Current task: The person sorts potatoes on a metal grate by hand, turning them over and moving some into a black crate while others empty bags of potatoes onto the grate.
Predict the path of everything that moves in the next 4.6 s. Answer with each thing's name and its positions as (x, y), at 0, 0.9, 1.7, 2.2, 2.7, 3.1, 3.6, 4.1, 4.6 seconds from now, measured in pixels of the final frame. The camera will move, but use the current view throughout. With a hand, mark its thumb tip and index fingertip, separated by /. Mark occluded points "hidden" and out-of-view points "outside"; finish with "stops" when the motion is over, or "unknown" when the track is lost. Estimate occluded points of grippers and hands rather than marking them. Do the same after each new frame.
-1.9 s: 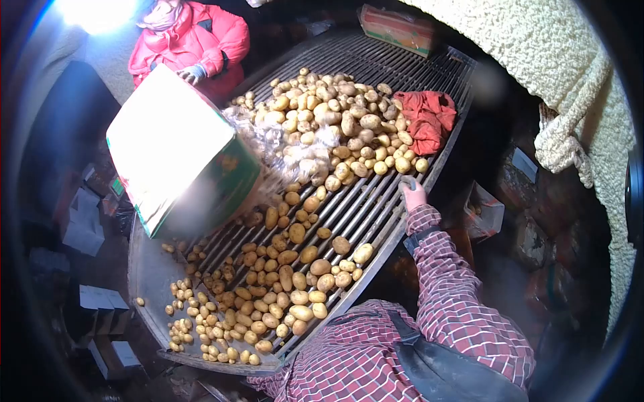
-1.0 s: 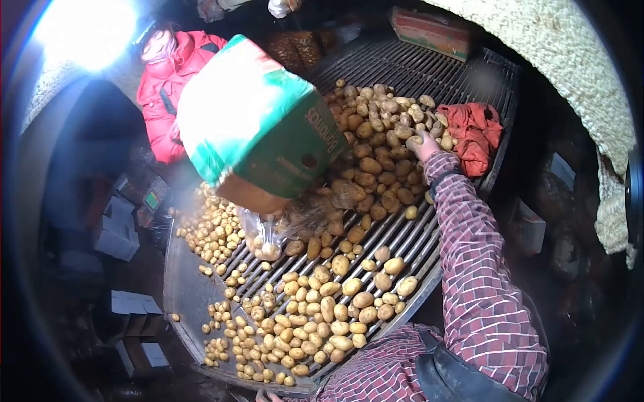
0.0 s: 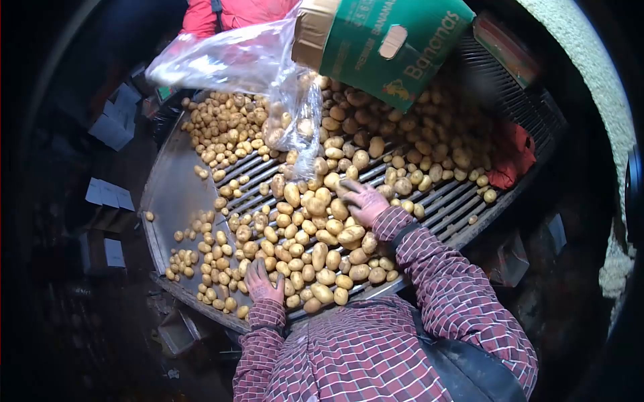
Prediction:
large tan potato: hidden hidden (357, 196) (407, 194) hidden hidden hidden hidden hidden
oval yellow potato: hidden hidden hidden hidden hidden (441, 154) (381, 198) (361, 99) (291, 156)
left hand: (282, 277)/(259, 259) (282, 279)/(260, 258) (283, 278)/(260, 259) (280, 277)/(260, 257) (280, 277)/(260, 258) (281, 280)/(260, 258) (280, 276)/(262, 257) (276, 261)/(266, 254) (287, 260)/(274, 251)
right hand: (352, 208)/(342, 194) (365, 222)/(366, 202) (358, 207)/(360, 186) (415, 196)/(412, 187) (496, 261)/(504, 258) (445, 144)/(460, 137) (370, 208)/(378, 185) (357, 99)/(366, 86) (301, 163)/(301, 143)

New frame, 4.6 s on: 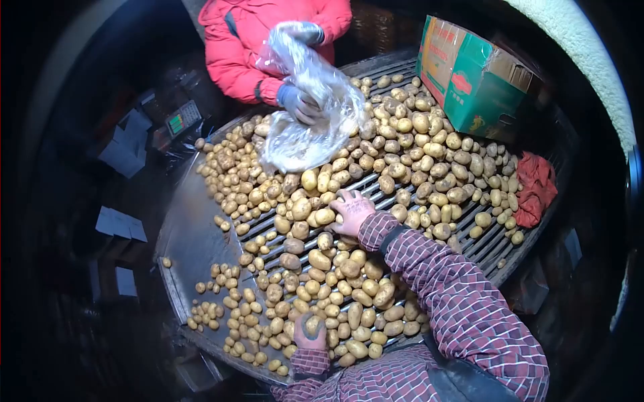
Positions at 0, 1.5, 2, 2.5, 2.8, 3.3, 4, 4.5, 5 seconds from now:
oval yellow potato: (325, 216) (409, 310) (424, 360) (510, 325) hidden hidden hidden hidden hidden
dusty brown potato: hidden hidden hidden hidden hidden (415, 253) (490, 294) (523, 312) hidden
left hand: (325, 323)/(311, 314) (322, 324)/(309, 318) (431, 365)/(426, 334) (369, 345)/(368, 331) (367, 344)/(364, 328) (349, 333)/(340, 314) (352, 334)/(333, 310) (350, 334)/(335, 312) (347, 337)/(335, 318)
right hand: (336, 224)/(335, 201) (401, 293)/(388, 284) (419, 345)/(410, 329) (512, 325)/(520, 322) (472, 279)/(474, 261) (410, 252)/(405, 246) (378, 294)/(378, 283) (532, 310)/(527, 305) (422, 266)/(420, 249)

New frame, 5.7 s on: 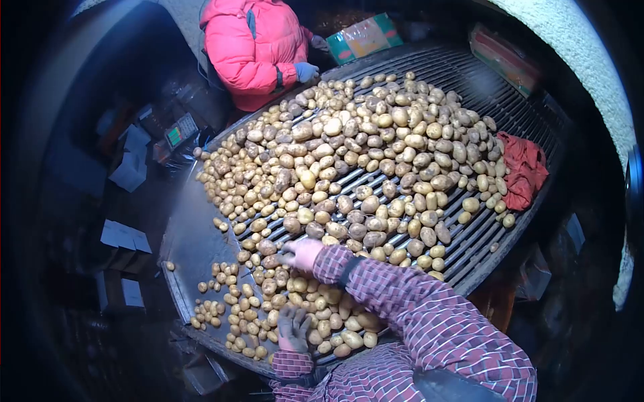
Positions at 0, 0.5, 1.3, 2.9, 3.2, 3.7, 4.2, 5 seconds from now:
oval tan potato: hidden (306, 332) (296, 348) hidden hidden hidden hidden hidden
left hand: (286, 320)/(291, 307) (278, 322)/(298, 321) (278, 329)/(280, 315) outside outside (326, 335)/(313, 313) (327, 336)/(310, 312) (306, 332)/(315, 323)
right hand: (282, 267)/(286, 255) (339, 175)/(340, 162) (296, 300)/(286, 282) (298, 329)/(285, 307) (335, 326)/(321, 309) (395, 320)/(394, 293) (371, 298)/(376, 282) (321, 233)/(324, 216)

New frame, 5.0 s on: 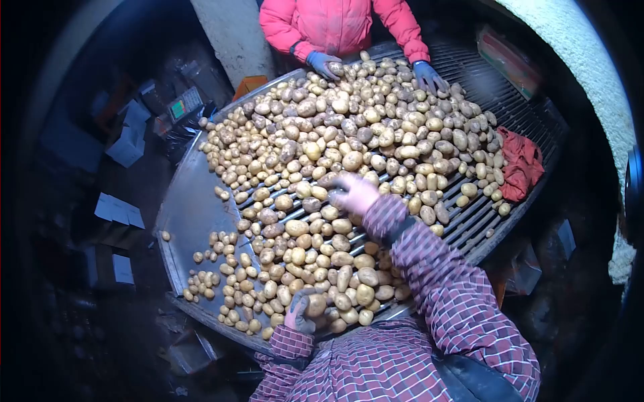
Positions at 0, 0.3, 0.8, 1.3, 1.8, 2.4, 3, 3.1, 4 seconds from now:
round tan potato: (315, 305) (304, 310) (320, 293) (327, 319) (312, 333) hidden hidden hidden hidden
large round potato: (352, 160) (347, 149) (324, 220) (323, 293) (312, 310) (413, 282) hidden hidden hidden
left hand: (307, 299)/(316, 292) (302, 299)/(304, 294) (329, 293)/(328, 275) (311, 298)/(314, 293) (297, 319)/(304, 302) (340, 304)/(347, 298) (367, 297)/(366, 276) (361, 297)/(354, 270) (331, 315)/(312, 290)
right hand: (328, 199)/(331, 184) (356, 173)/(348, 154) (332, 217)/(322, 212) (317, 302)/(316, 283) (317, 319)/(308, 291) (405, 299)/(400, 267) (487, 288)/(494, 278) (464, 278)/(469, 265) (369, 262)/(364, 249)

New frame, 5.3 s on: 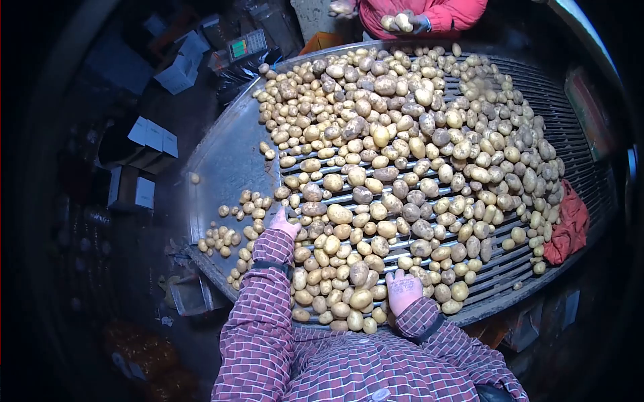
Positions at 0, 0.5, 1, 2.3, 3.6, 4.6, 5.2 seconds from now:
pair of yellow and pinkish potatoes: hidden (424, 296) (491, 331) hidden hidden hidden hidden
left hand: (296, 223)/(287, 212) (292, 279)/(301, 266) (330, 298)/(333, 285) (299, 311)/(297, 302) (358, 334)/(362, 308) (350, 301)/(352, 291) (348, 289)/(346, 283)
right hand: (393, 286)/(393, 280) (423, 293)/(416, 277) (505, 323)/(500, 314) (366, 283)/(360, 271) (492, 350)/(486, 347) (470, 275)/(478, 258) (531, 176)/(534, 171)

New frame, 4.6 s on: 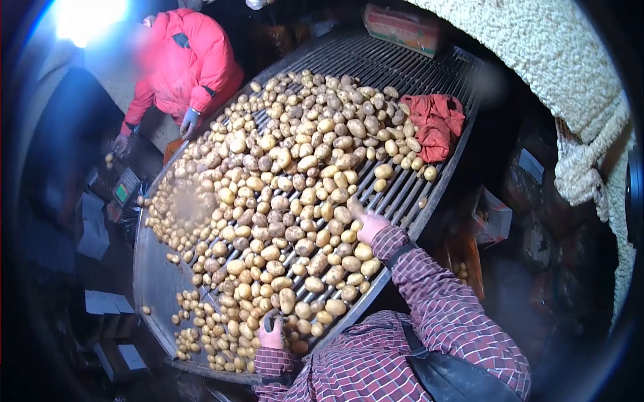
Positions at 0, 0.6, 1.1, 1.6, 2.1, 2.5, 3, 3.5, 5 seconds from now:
pair of yellow potatoes: hidden (359, 121) (361, 174) (453, 223) hidden hidden hidden hidden hidden
round yellow-brown potato: hidden hidden hidden hidden hidden (372, 127) (361, 175) hidden (472, 270)
right hand: (360, 232)/(358, 216) (356, 124)/(359, 118) (356, 179)/(360, 168) (458, 215)/(451, 208) (460, 204)/(467, 194) (366, 125)/(379, 119) (355, 178)/(358, 166) (323, 132)/(319, 127) (484, 268)/(476, 268)

